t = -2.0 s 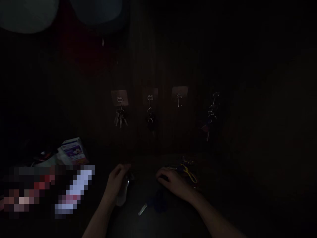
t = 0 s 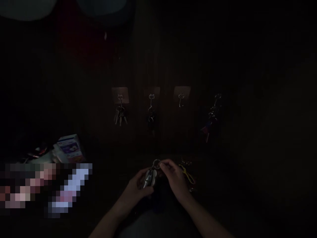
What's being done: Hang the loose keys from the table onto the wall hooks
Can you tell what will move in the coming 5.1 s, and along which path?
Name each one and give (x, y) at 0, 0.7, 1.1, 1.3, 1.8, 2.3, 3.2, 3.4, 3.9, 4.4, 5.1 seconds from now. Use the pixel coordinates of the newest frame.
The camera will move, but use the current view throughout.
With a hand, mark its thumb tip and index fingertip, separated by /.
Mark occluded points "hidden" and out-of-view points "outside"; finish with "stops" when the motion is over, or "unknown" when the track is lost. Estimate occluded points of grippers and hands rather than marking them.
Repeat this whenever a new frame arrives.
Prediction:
silver bear keychain: (151, 176) (149, 168) (159, 142) (157, 131) (148, 123) stops
keys with blue fob: (155, 202) (155, 202) (155, 202) (155, 202) (155, 202) (155, 202) (155, 202) (153, 200) (152, 188) (151, 185) (151, 179)
left hand: (153, 190)/(154, 170) (145, 175)/(147, 163) (142, 173)/(143, 165) (142, 172)/(143, 167) (142, 172)/(143, 168) (143, 173)/(145, 169) (151, 186)/(154, 182) (158, 211)/(161, 192) (152, 178)/(151, 174) (150, 174)/(155, 172) (148, 175)/(146, 167)
right hand: (160, 163)/(159, 166) (160, 152)/(160, 155) (162, 125)/(157, 127) (161, 112)/(156, 115) (151, 102)/(147, 105) (154, 109)/(150, 105) (168, 170)/(161, 169) (170, 169)/(163, 170) (160, 179)/(154, 174) (162, 170)/(161, 174) (163, 174)/(161, 176)

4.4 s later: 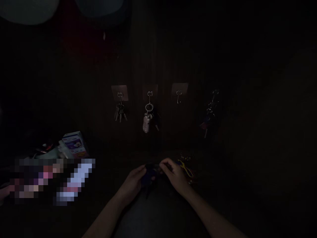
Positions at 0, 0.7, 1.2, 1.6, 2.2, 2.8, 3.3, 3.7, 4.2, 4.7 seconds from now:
keys with blue fob: (150, 177) (150, 172) (153, 176) (154, 169) (153, 168) (205, 137) (215, 114) (213, 116) stops
left hand: (148, 168)/(154, 166) (147, 169)/(145, 162) (149, 169)/(151, 164) (156, 180)/(154, 161) (152, 173)/(152, 165) (156, 177)/(157, 176) (157, 179)/(158, 178) stops
right hand: (160, 164)/(159, 167) (162, 167)/(160, 170) (159, 166)/(159, 171) (162, 161)/(162, 166) (160, 162)/(161, 168) (208, 127)/(207, 131) (221, 99)/(221, 102) (220, 108)/(219, 107) (210, 131)/(212, 128) (187, 159)/(187, 162)

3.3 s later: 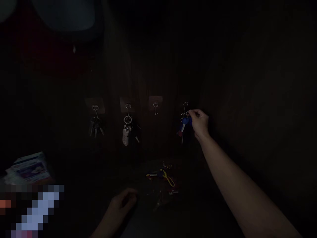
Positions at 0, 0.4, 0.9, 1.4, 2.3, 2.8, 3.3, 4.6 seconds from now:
small key on black strap: (173, 192) (173, 192) (173, 192) (173, 192) (173, 192) (173, 192) (173, 192) (137, 186)
beaded keychain with orange cord: (167, 166) (167, 166) (167, 166) (165, 166) (146, 179) (131, 172) stops
keychain with yellow loop: (166, 177) (166, 177) (166, 177) (166, 177) (142, 197) (136, 194) (126, 186) (118, 185)
keys on long red cord: (160, 200) (160, 200) (160, 200) (160, 200) (145, 219) (141, 220) stops
left hand: (138, 196)/(140, 195) (137, 196)/(139, 195) (136, 196)/(140, 195) (136, 197)/(139, 196) (135, 198)/(139, 190) (124, 197)/(131, 191) (109, 191)/(116, 187) (134, 186)/(137, 185)
right hand: (190, 110)/(189, 113) (189, 117)/(189, 117) (184, 138)/(186, 135) (168, 168)/(168, 170) (145, 192)/(137, 190) (158, 177)/(155, 176) (152, 181)/(144, 179) (149, 177)/(149, 174)

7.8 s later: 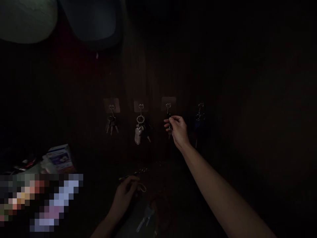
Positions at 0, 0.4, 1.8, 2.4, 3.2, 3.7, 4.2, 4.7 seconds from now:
key on short red strap: hidden hidden hidden hidden hidden (145, 179) (156, 174) (157, 177)
keychain with yellow loop: (140, 186) (140, 184) (138, 180) (138, 192) (126, 180) (127, 183) stops
left hand: (140, 181)/(140, 182) (140, 180)/(140, 182) (124, 178)/(127, 173) (131, 193)/(135, 189) (124, 181)/(122, 183) (125, 181)/(127, 175) (152, 173)/(158, 171) (154, 175)/(158, 174)
right hand: (170, 117)/(172, 119) (168, 129)/(169, 131) (165, 170)/(163, 171) (164, 172)/(161, 174) (147, 192)/(140, 182) (152, 181)/(150, 185) (158, 167)/(157, 168) (160, 165)/(159, 165)

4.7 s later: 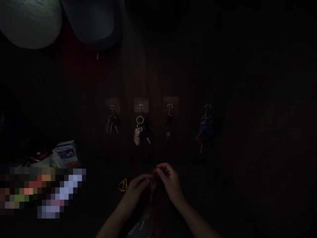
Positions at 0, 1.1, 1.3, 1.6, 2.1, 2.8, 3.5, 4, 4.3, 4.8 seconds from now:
key on short red strap: (154, 180) (154, 182) (154, 180) (155, 177) (162, 167) (172, 123) (170, 125) stops
beaded keychain with orange cord: (136, 174) (136, 174) (136, 174) (136, 174) (136, 174) (136, 174) (136, 174) (136, 174) (136, 174) (154, 183)
left hand: (151, 179)/(155, 178) (152, 186)/(155, 175) (148, 178)/(155, 176) (151, 186)/(156, 173) (151, 183)/(154, 174) (153, 185)/(155, 179) (142, 173)/(144, 170) (136, 169)/(137, 167) (141, 173)/(143, 171) (149, 190)/(153, 182)
right hand: (157, 168)/(157, 169) (159, 172)/(156, 172) (159, 171)/(158, 172) (161, 165)/(163, 169) (164, 153)/(163, 154) (170, 113)/(170, 114) (174, 129)/(171, 125) (169, 163)/(166, 161) (167, 175)/(163, 175) (162, 184)/(157, 182)

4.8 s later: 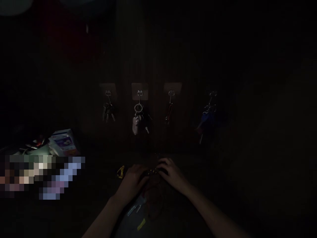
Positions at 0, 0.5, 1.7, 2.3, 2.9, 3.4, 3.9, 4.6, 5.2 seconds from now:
beaded keychain with orange cord: (152, 171) (149, 163) (169, 130) (176, 101) (175, 118) (173, 120) stops
keys on long red cord: (145, 204) (145, 204) (145, 204) (145, 204) (145, 204) (145, 204) (145, 204) (145, 202) (146, 192)
left hand: (147, 178)/(151, 170) (145, 169)/(146, 165) (143, 169)/(147, 167) (144, 169)/(148, 168) (144, 170)/(149, 169) (145, 171)/(149, 171) (144, 171)/(149, 172) (150, 184)/(152, 184) (146, 168)/(145, 168)
right hand: (160, 172)/(155, 170) (158, 167)/(153, 164) (174, 130)/(171, 126) (181, 99)/(180, 97) (179, 116)/(179, 115) (171, 135)/(173, 133) (168, 154)/(169, 150) (162, 165)/(160, 166) (153, 171)/(149, 162)

